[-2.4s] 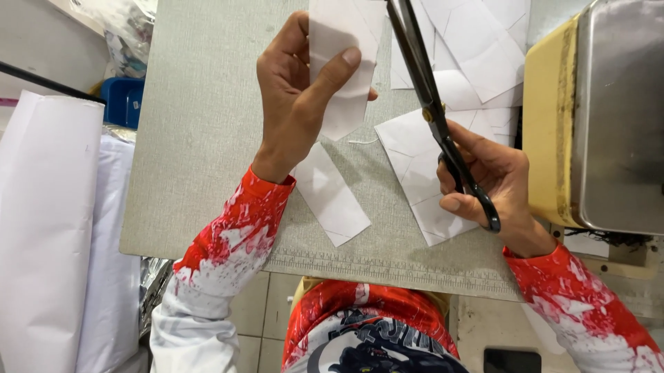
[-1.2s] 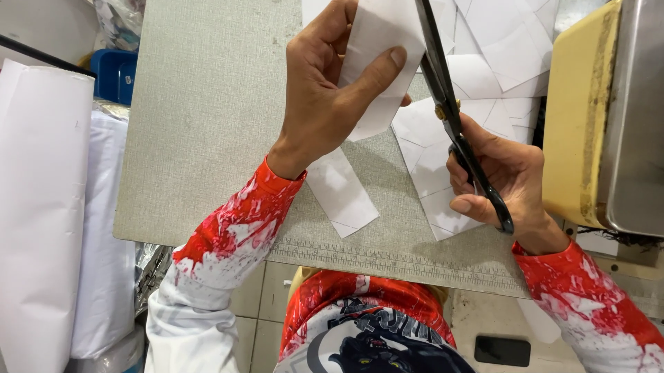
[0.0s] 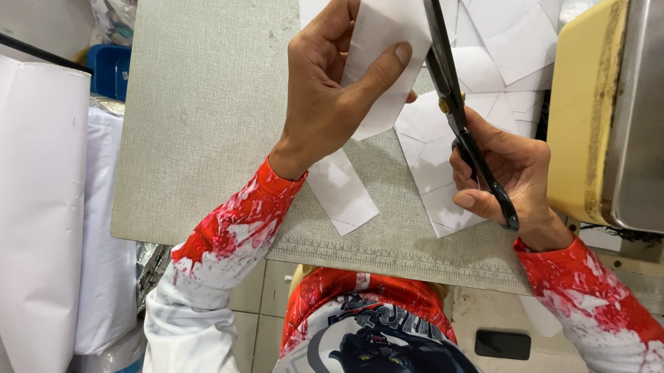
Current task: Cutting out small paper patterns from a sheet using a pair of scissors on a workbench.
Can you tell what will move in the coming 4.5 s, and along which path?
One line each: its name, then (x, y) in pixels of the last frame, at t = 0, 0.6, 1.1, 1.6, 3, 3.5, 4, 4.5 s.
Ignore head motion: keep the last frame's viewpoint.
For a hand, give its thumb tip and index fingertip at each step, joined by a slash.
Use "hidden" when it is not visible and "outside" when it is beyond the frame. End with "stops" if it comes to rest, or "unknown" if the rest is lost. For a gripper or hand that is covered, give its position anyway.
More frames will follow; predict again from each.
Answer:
black tailor's scissors: (451, 104) (451, 105) (449, 105) (449, 104) (447, 103) (491, 66) stops
white paper pattern piece with clipped corners: (386, 56) (387, 57) (385, 57) (385, 58) (382, 57) (365, 38) (315, 26) (333, 32)
left hand: (409, 52)/(396, 24) (410, 53)/(397, 22) (409, 52)/(396, 21) (409, 51)/(397, 20) (404, 48)/(388, 21) (365, 10)/(362, 1) outside (324, 47)/(322, 14)
right hand: (455, 198)/(468, 105) (450, 189)/(467, 107) (445, 185)/(466, 108) (445, 182)/(465, 108) (442, 173)/(464, 108) (470, 135)/(497, 73) (474, 139)/(502, 75) (473, 139)/(503, 76)

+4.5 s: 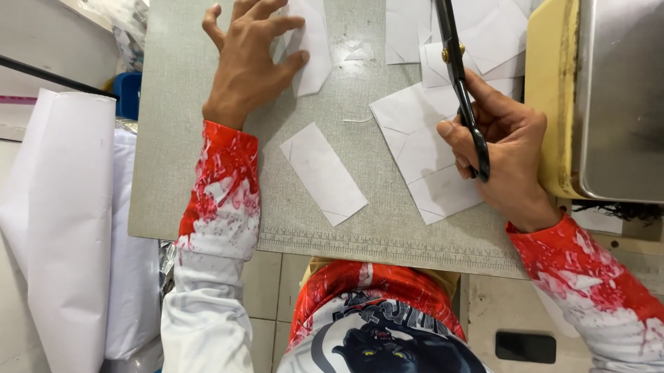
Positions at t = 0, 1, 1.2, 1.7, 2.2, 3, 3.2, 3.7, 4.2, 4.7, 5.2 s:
black tailor's scissors: (452, 56) (455, 54) (452, 54) (447, 57) (446, 73) (417, 96) (413, 103) stops
white paper pattern piece with clipped corners: (308, 39) (278, 22) stops
white rectangular paper pattern piece: (324, 174) (329, 150) (333, 151) (342, 71) (332, 56) (311, 64) (315, 72) (321, 75) (325, 76) stops
left hand: (307, 54)/(302, 25) (318, 140)/(329, 114) (318, 169)/(344, 132) (340, 71)/(335, 15) (338, 44)/(339, 16) (334, 37)/(335, 29) (342, 51)/(345, 38) (352, 57)/(345, 59) (356, 60)/(351, 59) (357, 60)/(352, 57) (356, 59)/(354, 49)
right hand: (440, 124)/(463, 64) (441, 122)/(464, 61) (439, 122)/(464, 64) (438, 128)/(459, 66) (446, 173)/(438, 74) (430, 185)/(430, 95) (430, 190)/(430, 101) (425, 187)/(429, 100) (425, 186)/(429, 101) (423, 184)/(428, 100) (420, 179)/(428, 100)

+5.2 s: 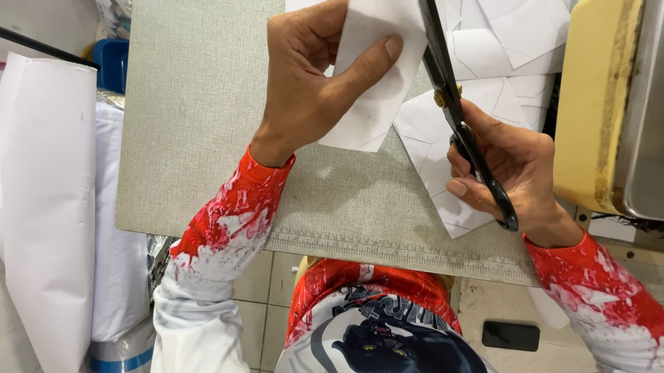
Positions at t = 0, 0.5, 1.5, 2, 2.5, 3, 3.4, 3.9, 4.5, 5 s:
black tailor's scissors: (446, 96) (445, 97) (443, 96) (454, 83) (464, 88) (477, 72) (481, 73) (454, 99) (446, 101) (447, 102)
white rectangular paper pattern piece: (375, 67) (375, 68) (373, 63) (368, 39) (395, 30) (439, 94) (341, 5) outside (324, 8) (324, 13)
left hand: (399, 46)/(396, 32) (398, 44)/(393, 35) (397, 43)/(390, 32) outside/(341, 9) (377, 5)/(411, 49) (471, 142)/(466, 116) (398, 46)/(381, 33) (357, 18)/(336, 1) (387, 29)/(370, 18) (387, 34)/(371, 24)
right hand: (448, 184)/(465, 97) (445, 184)/(464, 99) (439, 178)/(459, 100) (447, 167)/(468, 92) (454, 170)/(474, 92) (461, 154)/(485, 81) (485, 174)/(487, 85) (468, 200)/(470, 98) (460, 200)/(464, 100) (461, 200)/(461, 100)

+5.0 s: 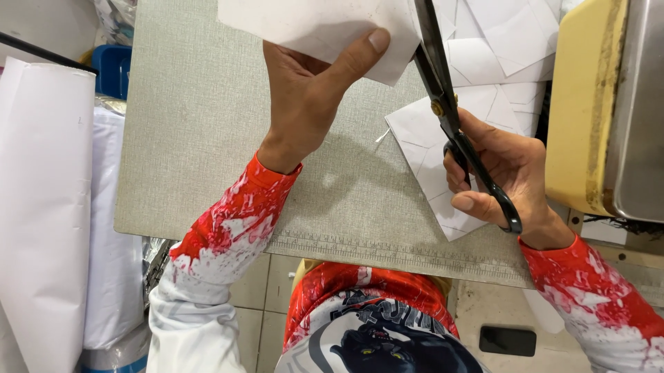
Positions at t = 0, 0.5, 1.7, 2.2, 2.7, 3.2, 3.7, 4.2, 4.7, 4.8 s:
black tailor's scissors: (443, 107) (444, 104) (445, 100) (443, 100) (443, 101) (443, 102) (443, 101) (460, 80) (475, 74) (480, 72)
white rectangular paper pattern piece: (326, 21) (335, 19) (338, 16) (340, 17) (336, 19) (336, 21) (340, 20) (316, 15) (367, 8) (367, 8)
left hand: (386, 41)/(370, 31) (391, 40)/(383, 35) (392, 39)/(389, 32) (391, 38)/(385, 29) (389, 38)/(384, 30) (391, 38)/(381, 19) (390, 38)/(380, 20) (319, 17)/(278, 10) outside outside
right hand: (457, 201)/(456, 104) (454, 197)/(459, 103) (448, 190)/(461, 100) (442, 181)/(462, 102) (441, 179)/(459, 103) (439, 176)/(460, 104) (436, 177)/(457, 106) (447, 157)/(469, 86) (456, 150)/(484, 82) (459, 149)/(486, 81)

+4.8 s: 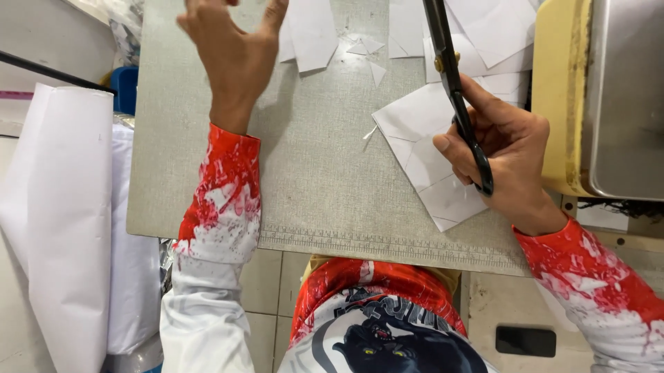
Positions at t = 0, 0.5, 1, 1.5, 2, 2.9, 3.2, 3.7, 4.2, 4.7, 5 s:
black tailor's scissors: (446, 63) (480, 43) (479, 41) (502, 30) (493, 32) (464, 56) (468, 50) (507, 21) (542, 9) (532, 11) (479, 38)
large white sheet with drawn patterns: (434, 152) (405, 170) (376, 169) stops
curled white paper pattern strip: (463, 58) (463, 58) (463, 58) (458, 64) (431, 47) (388, 52) (385, 65) (412, 113) (415, 86) (398, 58) (322, 2)
left hand: outside (404, 168)/(391, 140) (425, 121)/(420, 51) (446, 90)/(436, 61) (392, 55)/outside (385, 2)/outside (408, 41)/(406, 4) (406, 125)/(452, 56) (366, 132)/(394, 62) (442, 69)/(441, 85) outside
right hand: (434, 138)/(454, 72) (459, 117)/(483, 52) (458, 118)/(480, 51) (473, 111)/(504, 42) (467, 115)/(496, 43) (466, 148)/(469, 64) (467, 141)/(468, 59) (469, 107)/(503, 32) (485, 95)/(521, 27) (478, 99)/(525, 30) (466, 133)/(485, 56)

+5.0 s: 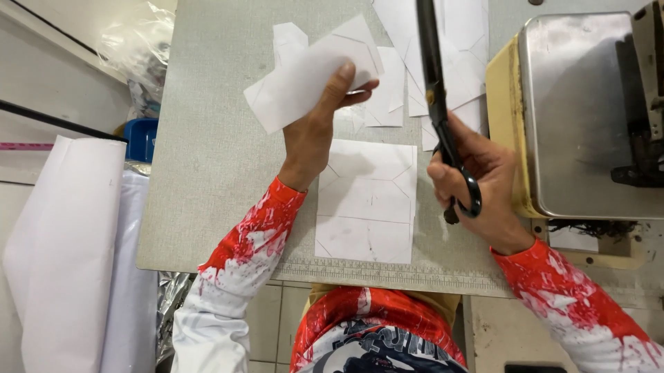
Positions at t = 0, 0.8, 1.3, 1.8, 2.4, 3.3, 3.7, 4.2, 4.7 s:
black tailor's scissors: (435, 95) (395, 135) stops
curled white paper pattern strip: (313, 75) (259, 70) (258, 71) (257, 74) (253, 76) (255, 76) (256, 76) (258, 77) (264, 79)
left hand: (352, 67)/(354, 63) (302, 48)/(300, 35) (301, 50)/(300, 35) (302, 52)/(300, 38) (302, 54)/(301, 37) (304, 56)/(295, 33) (305, 55)/(300, 37) (310, 55)/(309, 41) (313, 59)/(308, 43)
right hand: (432, 167)/(443, 107) (403, 203)/(410, 140) (400, 198)/(409, 137) stops

